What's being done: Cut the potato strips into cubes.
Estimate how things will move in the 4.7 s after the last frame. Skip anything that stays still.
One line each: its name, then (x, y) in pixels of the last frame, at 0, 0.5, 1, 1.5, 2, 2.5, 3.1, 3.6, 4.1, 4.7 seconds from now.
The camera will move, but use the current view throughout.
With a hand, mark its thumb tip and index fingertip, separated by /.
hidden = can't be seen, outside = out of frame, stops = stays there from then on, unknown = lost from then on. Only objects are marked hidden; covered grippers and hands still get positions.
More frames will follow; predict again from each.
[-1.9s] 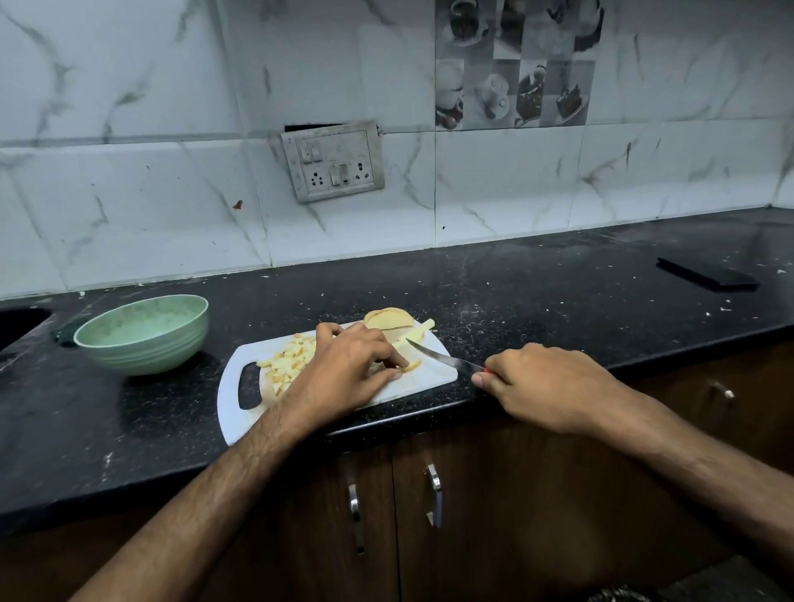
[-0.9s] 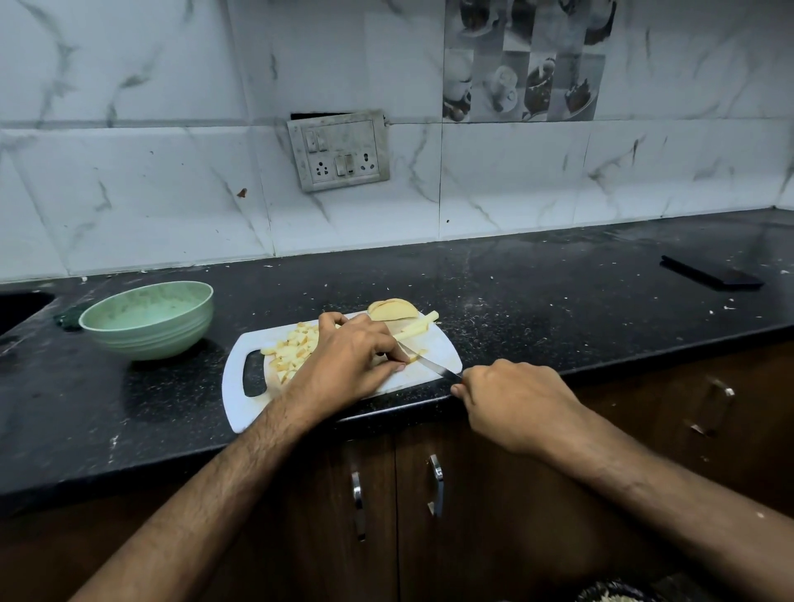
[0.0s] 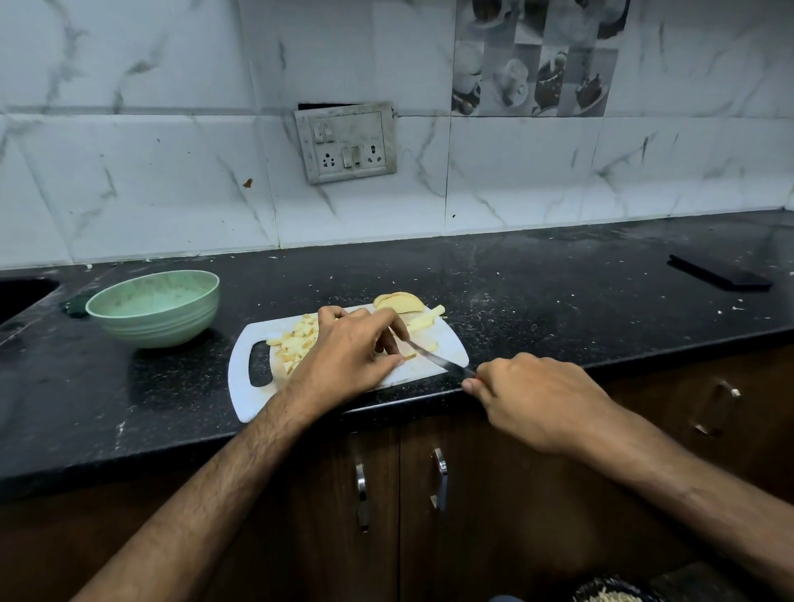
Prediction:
knife with red handle: (454, 369) (444, 371) (448, 377) (466, 374) (464, 296) (432, 305) (433, 302) (453, 300) (479, 346) (473, 340)
pale potato strip: (419, 324) (419, 324) (419, 324) (419, 324) (419, 324) (419, 324) (417, 323) (424, 341) stops
left hand: (405, 353)/(403, 336) (400, 353)/(399, 329) (403, 354)/(398, 328) (390, 352)/(401, 329) (440, 347)/(450, 334) (394, 339)/(390, 344) (407, 321)/(409, 305) (415, 338)/(425, 330) (410, 348)/(426, 337) (410, 349)/(424, 338)
right hand: (461, 373)/(484, 391) (454, 375)/(471, 379) (454, 384)/(477, 399) (477, 382)/(495, 378) (463, 305)/(483, 328) (439, 312)/(453, 324) (441, 312)/(456, 324) (456, 305)/(470, 336) (492, 349)/(524, 370) (483, 342)/(509, 359)

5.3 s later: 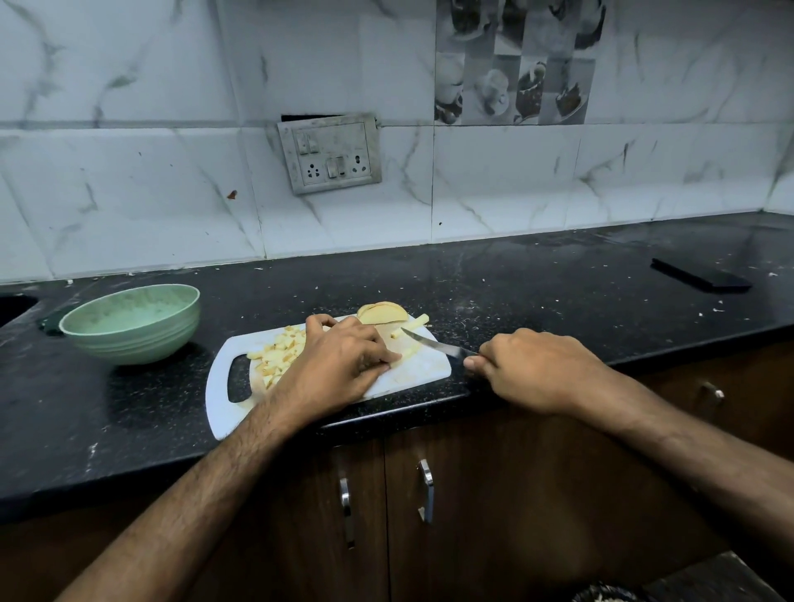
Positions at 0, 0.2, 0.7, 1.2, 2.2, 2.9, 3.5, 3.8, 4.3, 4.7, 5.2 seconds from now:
knife with red handle: (453, 351) (450, 368) (448, 369) (444, 370) (444, 378) (430, 309) (420, 309) (426, 309) (438, 300) (442, 311) (458, 350)
pale potato strip: (402, 357) (399, 358) (397, 359) (393, 362) (382, 363) hidden hidden hidden hidden hidden hidden
pale potato strip: (413, 324) (413, 324) (413, 324) (413, 324) (413, 324) (413, 324) (413, 324) (415, 321) (409, 341) (405, 351) (403, 353)
left hand: (389, 364)/(399, 355) (389, 365)/(397, 358) (389, 366)/(394, 359) (390, 363)/(387, 357) (376, 359)/(373, 357) (425, 339)/(429, 335) (375, 322)/(361, 327) (404, 321)/(401, 309) (391, 338)/(404, 324) (392, 360)/(404, 345) (391, 363)/(404, 352)
right hand: (464, 354)/(488, 375) (459, 371)/(482, 386) (458, 371)/(479, 386) (453, 370)/(475, 382) (451, 382)/(474, 384) (434, 315)/(450, 337) (435, 319)/(450, 336) (437, 316)/(455, 336) (447, 308)/(465, 336) (449, 318)/(464, 352) (473, 353)/(503, 370)

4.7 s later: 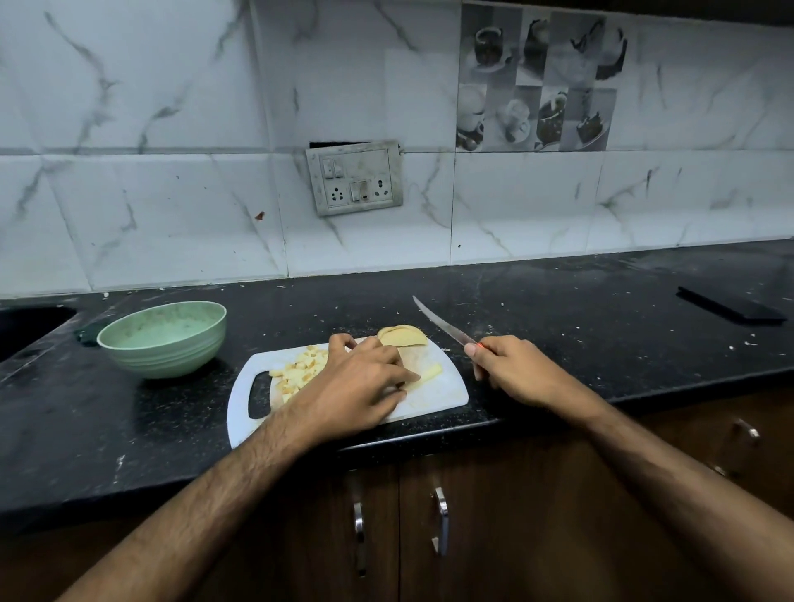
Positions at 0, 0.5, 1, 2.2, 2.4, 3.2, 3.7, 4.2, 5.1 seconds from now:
knife with red handle: (460, 336) (476, 377) (459, 376) (456, 387) (453, 375) (454, 383) (450, 380) (442, 401) (452, 407)
pale potato strip: (423, 376) (422, 378) (420, 377) (421, 375) (418, 380) (412, 381) (411, 382) (409, 383) (404, 386)
left hand: (409, 384)/(421, 369) (409, 387)/(421, 376) (405, 390)/(417, 378) (407, 386)/(414, 378) (406, 386)/(412, 377) (402, 387)/(407, 378) (402, 390)/(403, 383) (401, 389)/(399, 385) (404, 388)/(410, 366)
right hand: (467, 344)/(482, 379) (492, 380)/(523, 400) (467, 379)/(485, 390) (468, 390)/(486, 403) (464, 377)/(480, 391) (467, 386)/(482, 400) (460, 381)/(479, 393) (447, 403)/(468, 415) (463, 407)/(483, 412)

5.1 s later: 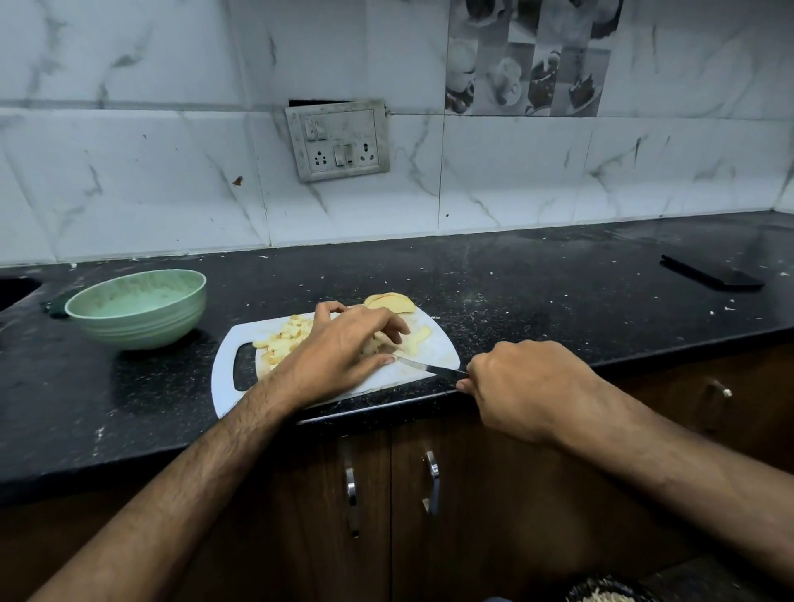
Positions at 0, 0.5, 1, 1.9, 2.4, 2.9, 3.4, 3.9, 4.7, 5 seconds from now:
knife with red handle: (444, 372) (479, 333) (462, 271) (450, 279) (447, 282) stops
left hand: (395, 355)/(401, 333) (387, 348)/(400, 321) (427, 331)/(428, 312) (396, 308)/(389, 301) (370, 303)/(363, 302) (407, 345)/(405, 340) (403, 350)/(405, 350) (384, 296)/(394, 286) (389, 304)/(388, 300) (398, 307)/(398, 303)
right hand: (456, 372)/(475, 377) (492, 342)/(537, 358) (456, 282)/(466, 309) (449, 291)/(459, 319) (447, 294)/(459, 322) stops

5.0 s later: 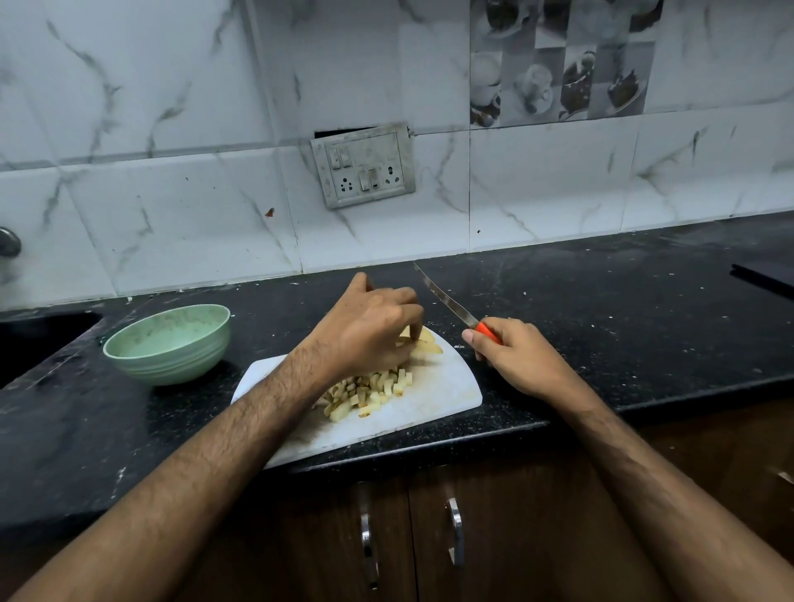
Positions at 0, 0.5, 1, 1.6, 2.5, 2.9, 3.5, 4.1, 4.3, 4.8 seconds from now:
knife with red handle: (464, 314) (484, 333) (462, 384) (449, 388) (526, 414) (510, 404) (477, 389) (465, 393) (478, 415) (476, 410)
potato slice: (423, 343) (440, 381) (441, 382) (434, 379) (441, 384) (440, 384) (431, 393) (427, 395) (423, 398) (421, 400)
left hand: (414, 339)/(414, 335) (428, 381)/(418, 364) (440, 381)/(419, 366) (443, 383)/(417, 376) (434, 381)/(428, 369) (427, 373)/(433, 366) (427, 397)/(416, 391) (418, 405)/(421, 399) (417, 404)/(418, 399) (416, 404)/(413, 401)
right hand: (466, 328)/(481, 354) (494, 341)/(501, 372) (468, 382)/(488, 391) (461, 397)/(468, 396) (529, 412)/(558, 427) (518, 403)/(548, 420) (493, 393)/(529, 418) (472, 395)/(495, 414) (486, 416)/(519, 437) (481, 413)/(510, 432)

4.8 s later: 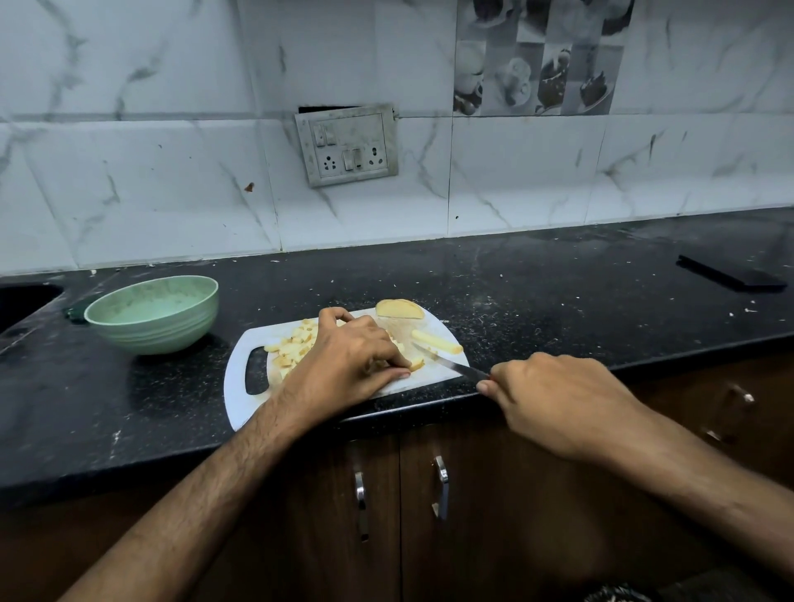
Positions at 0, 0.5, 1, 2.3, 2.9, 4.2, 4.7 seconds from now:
knife with red handle: (468, 371) (460, 380) (470, 382) (482, 348) (449, 284) (452, 288) (455, 288)
left hand: (412, 368)/(407, 366) (410, 370)/(408, 366) (402, 372)/(400, 368) (394, 362)/(399, 337) (441, 370)/(431, 361) (408, 342)/(395, 337) (424, 342)/(425, 327)
right hand: (474, 372)/(497, 390) (465, 380)/(488, 398) (478, 380)/(504, 395) (492, 350)/(543, 376) (456, 294)/(470, 328) stops

